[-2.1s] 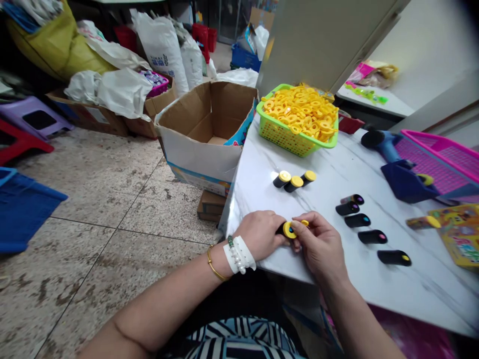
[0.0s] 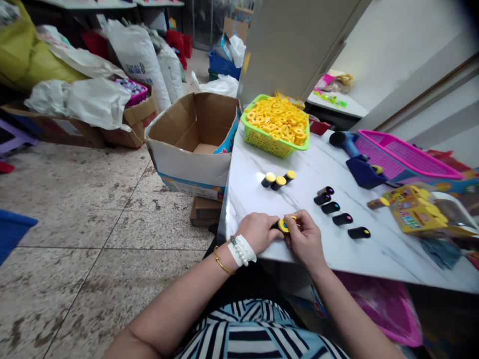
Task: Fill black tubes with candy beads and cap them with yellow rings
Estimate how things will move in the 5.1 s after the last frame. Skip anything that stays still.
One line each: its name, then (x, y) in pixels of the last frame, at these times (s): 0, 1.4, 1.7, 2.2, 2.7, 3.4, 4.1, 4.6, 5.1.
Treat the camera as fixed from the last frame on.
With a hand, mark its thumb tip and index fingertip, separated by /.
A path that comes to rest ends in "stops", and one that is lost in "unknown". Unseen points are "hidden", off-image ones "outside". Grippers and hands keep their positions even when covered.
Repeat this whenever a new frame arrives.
black candy tube: (277, 226) (277, 229) (277, 229) (266, 200) stops
yellow ring cap: (284, 225) (285, 227) (283, 227) (270, 195) stops
black candy tube: (359, 233) (359, 233) (359, 233) (359, 233) (296, 230) (283, 226) stops
left hand: (284, 234)/(277, 230) (286, 239)/(287, 225) (285, 234)/(285, 228) (271, 205)/(268, 197) (289, 240)/(294, 221) (281, 236)/(285, 226) (289, 234)/(287, 232) (295, 223)/(287, 229) (292, 236)/(289, 225)
right hand: (286, 219)/(289, 224) (295, 209)/(283, 216) (281, 223)/(281, 221) (378, 239)/(400, 233) (300, 239)/(296, 226) (294, 129)/(303, 131) (290, 224)/(284, 220) (290, 221)/(291, 224) (304, 216)/(297, 223)

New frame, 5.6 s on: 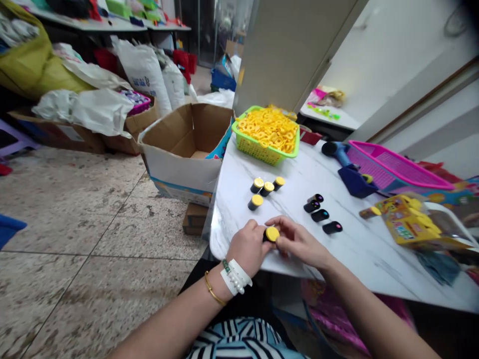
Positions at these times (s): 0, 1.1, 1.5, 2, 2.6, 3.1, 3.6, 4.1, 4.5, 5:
black candy tube: (266, 236) (271, 203) stops
yellow ring cap: (272, 233) (276, 198) stops
black candy tube: (332, 227) (276, 235) (263, 232) (267, 234) (270, 239) (270, 236) (264, 236) (265, 237) (267, 237) (265, 242)
yellow ring cap: hidden hidden hidden (302, 135) (278, 245) (292, 241) (271, 234) (274, 232) (273, 233) (271, 239)
left hand: (269, 241)/(267, 236) (276, 246)/(277, 222) (263, 243)/(267, 223) (272, 247)/(269, 232) (274, 245)/(272, 238) (272, 243)/(274, 236) (273, 242)/(270, 240) (273, 227)/(275, 239) (277, 245)/(273, 235) (274, 243)/(272, 238)
right hand: (271, 239)/(268, 227) (287, 245)/(278, 230) (284, 144)/(284, 139) (306, 127)/(302, 134) (279, 243)/(272, 225) (295, 231)/(290, 232) (276, 228)/(275, 230) (275, 226)/(279, 232) (288, 228)/(282, 221) (270, 226)/(270, 228)

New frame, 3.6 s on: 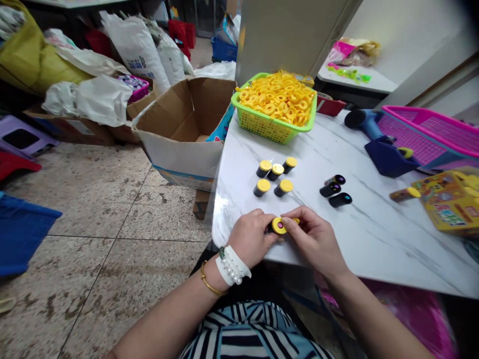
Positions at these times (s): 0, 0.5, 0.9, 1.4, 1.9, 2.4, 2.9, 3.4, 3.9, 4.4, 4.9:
black candy tube: (271, 227) (273, 229) (274, 230) (273, 233) (272, 230) (271, 232) (299, 192) stops
yellow ring cap: (279, 225) (283, 224) (281, 225) (279, 230) (278, 227) (277, 229) (306, 187) stops
left hand: (281, 236)/(278, 234) (281, 220)/(283, 233) (285, 240)/(281, 228) (282, 237)/(280, 232) (283, 238)/(279, 231) (268, 237)/(275, 225) (272, 237)/(276, 224) (268, 237)/(273, 230) (274, 237)/(276, 232) (278, 231)/(277, 229) (281, 230)/(278, 230)
right hand: (284, 220)/(284, 223) (283, 219)/(287, 225) (298, 221)/(292, 212) (277, 219)/(278, 220) (274, 230)/(276, 223) (275, 243)/(278, 234) (313, 178)/(318, 176) (266, 106)/(268, 106) (264, 110)/(272, 108) (303, 104)/(307, 104) (340, 88)/(336, 81)

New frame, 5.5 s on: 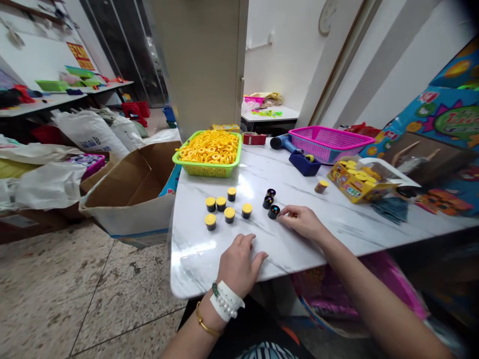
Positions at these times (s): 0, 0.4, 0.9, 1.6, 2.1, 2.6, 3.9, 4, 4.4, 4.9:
black candy tube: (274, 211) (274, 210) (258, 242) (248, 250) (246, 253) hidden hidden (252, 254) (241, 232) (236, 230)
yellow ring cap: (267, 185) (289, 216) (279, 229) (256, 248) (248, 250) (249, 250) (252, 251) (253, 250) (242, 226) (236, 223)
left hand: (263, 252)/(257, 237) (271, 238)/(259, 218) (258, 248)/(255, 239) (251, 257)/(249, 247) (248, 259)/(250, 255) (244, 244)/(250, 250) (252, 259)/(253, 245) (252, 259)/(251, 249) (241, 256)/(236, 238) (248, 255)/(245, 251)
right hand: (279, 217)/(279, 218) (279, 218)/(277, 208) (280, 232)/(267, 210) (257, 252)/(248, 238) (247, 255)/(238, 246) (248, 255)/(239, 242) (244, 250)/(254, 248) (246, 250)/(253, 250) (237, 235)/(245, 227) (267, 201)/(275, 200)

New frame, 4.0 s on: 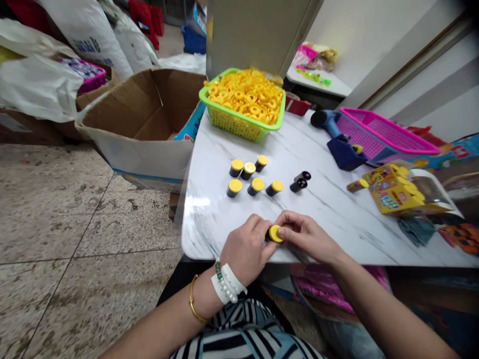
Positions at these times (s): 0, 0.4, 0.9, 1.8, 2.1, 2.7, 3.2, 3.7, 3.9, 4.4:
black candy tube: (269, 234) (261, 209) (256, 204) stops
yellow ring cap: (276, 233) (267, 204) (262, 198) stops
black candy tube: (298, 185) (298, 185) (299, 183) (261, 229) (260, 229) (265, 228) (265, 230) (275, 246) (279, 254) (312, 286)
yellow ring cap: hidden hidden hidden (260, 120) (286, 120) (288, 226) (296, 226) (299, 279) (300, 288) (335, 319)
left hand: (274, 242)/(275, 232) (261, 234)/(259, 215) (269, 236)/(266, 231) (252, 242)/(260, 225) (254, 241)/(262, 225) (266, 238)/(267, 226) (265, 240)/(267, 226) (273, 252)/(278, 238) (280, 264)/(287, 248) (281, 265)/(284, 244)
right hand: (275, 233)/(277, 233) (263, 212)/(271, 206) (300, 184)/(310, 186) (257, 120)/(258, 118) (282, 113)/(283, 117) (287, 227)/(279, 220) (296, 223)/(292, 215) (284, 261)/(273, 233) (283, 270)/(276, 241) (316, 300)/(306, 272)

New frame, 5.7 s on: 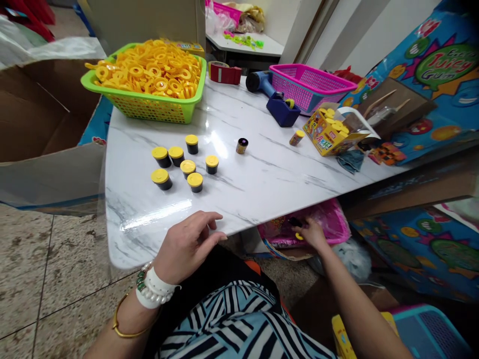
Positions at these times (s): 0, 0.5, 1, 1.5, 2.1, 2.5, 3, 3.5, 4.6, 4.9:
black candy tube: (295, 222) (295, 223) (295, 227) (233, 246) (154, 226) (161, 233) (159, 238) (159, 241) (152, 247) (155, 244)
yellow ring cap: (299, 236) (301, 239) (303, 242) (254, 267) (222, 207) (169, 235) (161, 235) (161, 236) (158, 237) (157, 236)
left hand: (221, 235)/(221, 221) (221, 234)/(221, 221) (220, 235)/(221, 222) (241, 265)/(242, 237) (161, 234)/(152, 208) (170, 241)/(165, 226) (172, 242)/(168, 230) (170, 242)/(167, 231) (160, 244)/(157, 228) (160, 244)/(162, 230)
right hand: (294, 226)/(297, 220) (293, 227)/(292, 225) (294, 233)/(295, 225) (235, 256)/(231, 235) (215, 212)/(213, 199) (169, 237)/(165, 219) (150, 230)/(169, 223) (153, 228)/(170, 224) (169, 223)/(173, 218) (147, 233)/(168, 226)

